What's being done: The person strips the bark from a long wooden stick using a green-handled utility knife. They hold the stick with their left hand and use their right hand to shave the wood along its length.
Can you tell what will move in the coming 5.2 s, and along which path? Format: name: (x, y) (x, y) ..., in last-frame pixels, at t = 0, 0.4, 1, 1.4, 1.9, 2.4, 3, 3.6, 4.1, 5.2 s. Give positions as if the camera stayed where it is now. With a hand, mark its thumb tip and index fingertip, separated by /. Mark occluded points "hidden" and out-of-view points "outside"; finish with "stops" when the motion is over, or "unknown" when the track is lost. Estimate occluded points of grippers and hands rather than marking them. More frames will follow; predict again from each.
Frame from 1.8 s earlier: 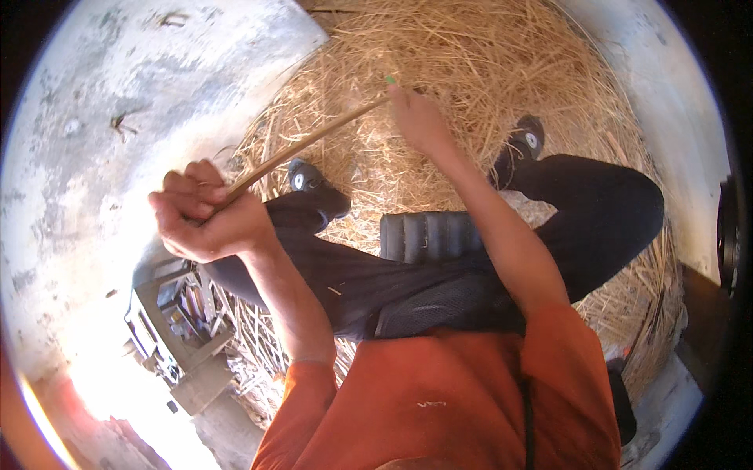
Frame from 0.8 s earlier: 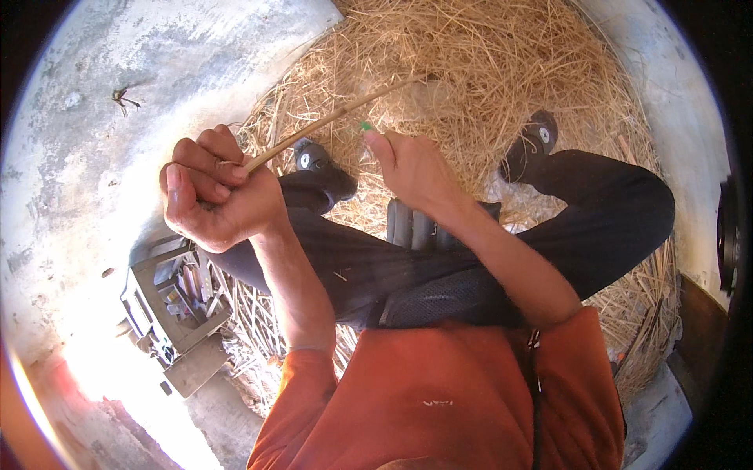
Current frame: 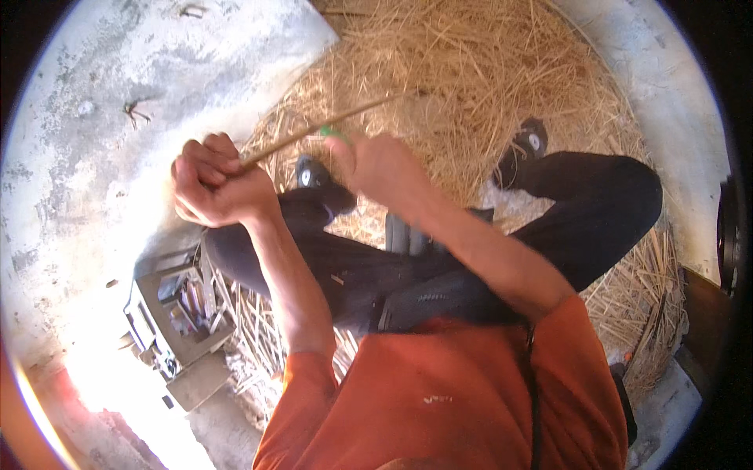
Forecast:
long thin wooden stick: (332, 121) (330, 117) (336, 111) (339, 114) (325, 116) (320, 122) (335, 118) (325, 118) (323, 121) (355, 114)
green-handled utility knife: (328, 132) (412, 117) (426, 97) (451, 127) (326, 154) (361, 152) (356, 151) (402, 145) (330, 184) (421, 123)
left hand: (181, 165)/(203, 192) (185, 152)/(216, 178) (183, 156)/(208, 183) (180, 162)/(212, 184) (169, 162)/(213, 184) (163, 171)/(226, 185) (174, 164)/(221, 188) (170, 169)/(225, 181) (164, 205)/(235, 173) (170, 191)/(241, 185)
right hand: (339, 142)/(364, 160) (395, 127)/(408, 135) (421, 100)/(431, 112) (441, 132)/(450, 131) (332, 174)/(346, 169) (354, 172)/(374, 166) (358, 170)/(374, 167) (404, 157)/(417, 160) (347, 199)/(365, 194) (421, 131)/(431, 135)

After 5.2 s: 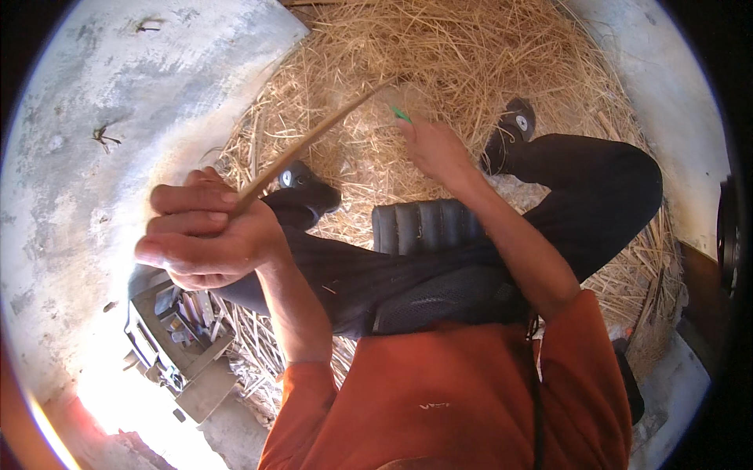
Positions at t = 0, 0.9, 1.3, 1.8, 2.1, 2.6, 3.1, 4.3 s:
long thin wooden stick: (320, 129) (315, 134) (293, 132) (286, 137) (293, 131) (289, 136) (304, 126) (291, 190)
green-handled utility knife: (402, 115) (355, 145) (336, 135) (334, 141) (351, 135) (337, 131) (385, 105) (371, 148)
left hand: (132, 252)/(205, 226) (176, 236)/(207, 243) (156, 220)/(188, 232) (151, 206)/(189, 223) (119, 234)/(187, 229) (118, 228)/(184, 228) (116, 227)/(179, 230) (73, 386)/(126, 369)
right hand: (402, 124)/(415, 127) (360, 156)/(376, 159) (349, 152)/(369, 158) (342, 157)/(359, 162) (347, 149)/(360, 157) (349, 141)/(368, 149) (393, 123)/(399, 126) (376, 156)/(391, 166)

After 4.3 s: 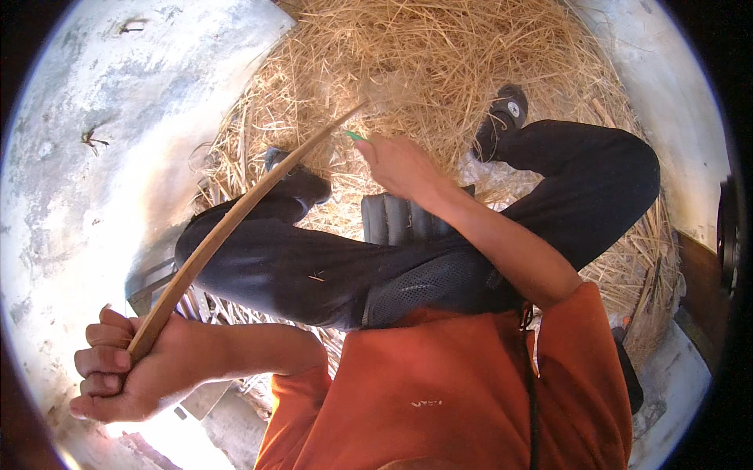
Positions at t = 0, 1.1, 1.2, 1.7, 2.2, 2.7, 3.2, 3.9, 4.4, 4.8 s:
long thin wooden stick: (266, 183) (250, 173) (257, 168) (254, 203) (188, 101) (342, 106) outside hidden (182, 271) (284, 219)
green-handled utility knife: (355, 136) (359, 115) (372, 108) (384, 105) outside outside outside (308, 25) (424, 117) (347, 237)
left hand: (65, 388)/(111, 369) (60, 360)/(100, 355) (57, 358)/(97, 357) (86, 418)/(111, 424) (111, 386)/(138, 375) (117, 287)/(150, 289) (166, 243)/(191, 247) unknown
right hand: (360, 145)/(377, 154) (364, 122)/(376, 126) (373, 116)/(385, 121) (381, 108)/(394, 117) outside/(276, 20) outside outside (291, 41)/(297, 30) (407, 145)/(408, 118) (355, 258)/(361, 240)

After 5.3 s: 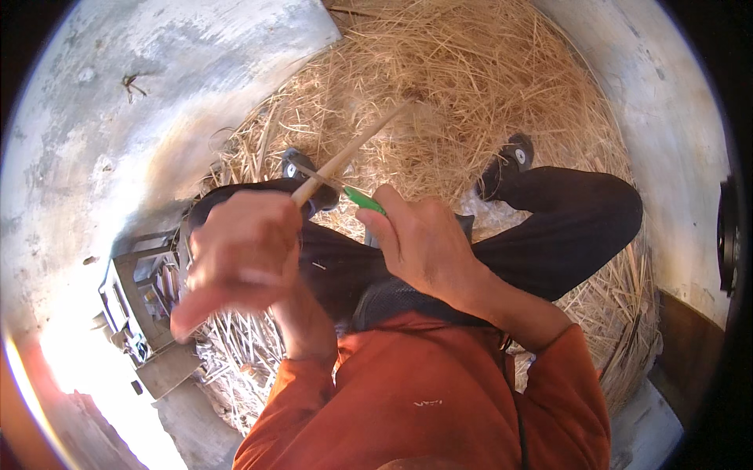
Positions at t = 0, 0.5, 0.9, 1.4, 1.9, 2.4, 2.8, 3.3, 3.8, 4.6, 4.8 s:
long thin wooden stick: (346, 154) (369, 147) (371, 143) (378, 137) (363, 138) (348, 139) (362, 139) (365, 136) (365, 136) (379, 134) (370, 134)
green-handled utility knife: (364, 201) (375, 211) (384, 176) (374, 179) (415, 132) (343, 187) (364, 182) (363, 176) (359, 168) (424, 141) (412, 134)
left hand: (169, 329)/(261, 281) (235, 316)/(332, 260) (226, 309)/(321, 256) (186, 269)/(300, 249) (182, 255)/(259, 232) (184, 240)/(247, 218) (193, 246)/(268, 227) (192, 245)/(262, 224) (182, 229)/(252, 209) (199, 231)/(273, 207) (206, 233)/(270, 198)
right hand: (362, 219)/(384, 213) (376, 222)/(394, 218) (380, 190)/(395, 186) (375, 192)/(387, 193) (418, 140)/(423, 151) (348, 203)/(370, 202) (362, 187)/(381, 189) (368, 182)/(381, 186) (360, 181)/(376, 185) (415, 152)/(423, 149) (410, 144)/(415, 146)

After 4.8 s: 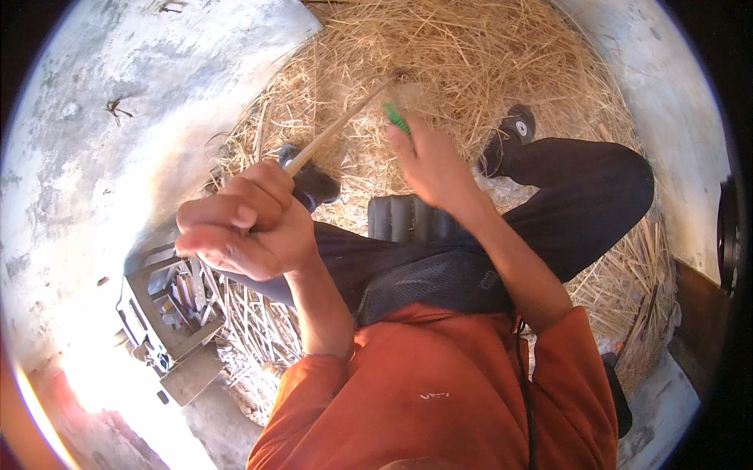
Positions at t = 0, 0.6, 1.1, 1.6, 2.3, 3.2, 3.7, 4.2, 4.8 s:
long thin wooden stick: (331, 130) (307, 141) (293, 133) (297, 133) (330, 137) (333, 134) (335, 130) (327, 130) (334, 132)
green-handled utility knife: (397, 119) (337, 179) (344, 165) (336, 179) (358, 148) (375, 120) (344, 136) (350, 121) (339, 115)
left hand: (180, 258)/(236, 215) (173, 209)/(199, 169) (181, 206)/(213, 167) (180, 214)/(208, 172) (187, 209)/(218, 172) (194, 215)/(223, 179) (166, 200)/(207, 170) (163, 191)/(204, 169) (175, 203)/(216, 166)
right hand: (394, 130)/(402, 130) (339, 201)/(355, 192) (344, 188)/(357, 181) (338, 192)/(352, 183) (355, 169)/(369, 165) (385, 139)/(391, 141) (359, 139)/(372, 172) (363, 128)/(384, 160) (348, 125)/(374, 166)

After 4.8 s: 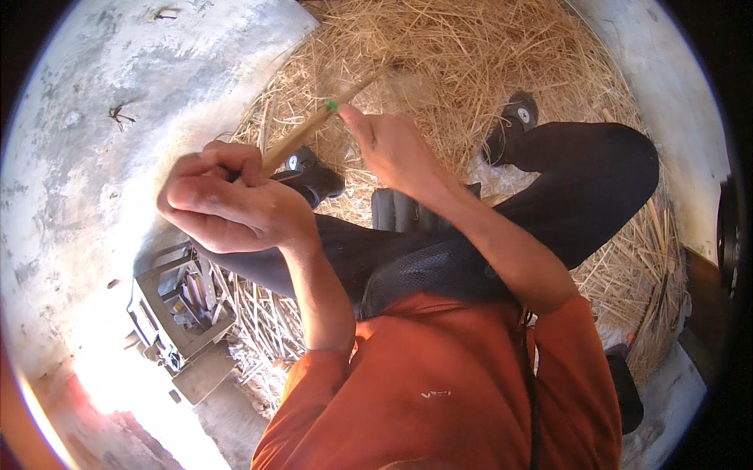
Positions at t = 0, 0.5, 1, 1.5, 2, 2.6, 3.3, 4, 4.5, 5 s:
long thin wooden stick: (316, 119) (309, 128) (317, 121) (319, 119) (323, 112) (317, 115) (315, 98) (324, 96) (307, 107) (304, 106)
green-handled utility knife: (333, 107) (306, 149) (364, 127) (361, 120) (378, 104) (370, 94) (328, 107) (434, 101) (311, 145) (315, 164)
left hand: (164, 194)/(206, 159) (168, 254)/(232, 209) (174, 238)/(243, 204) (169, 220)/(242, 206) (170, 203)/(240, 198) (169, 207)/(242, 195) (136, 173)/(210, 166) (144, 167)/(213, 173) (157, 218)/(232, 206) (189, 181)/(249, 210)
right hand: (342, 116)/(371, 155) (322, 153)/(360, 183) (371, 137)/(395, 164) (366, 128)/(390, 160) (387, 108)/(406, 142) (376, 106)/(388, 130) (346, 110)/(364, 134) (425, 114)/(428, 109) (330, 151)/(347, 170) (329, 170)/(346, 190)

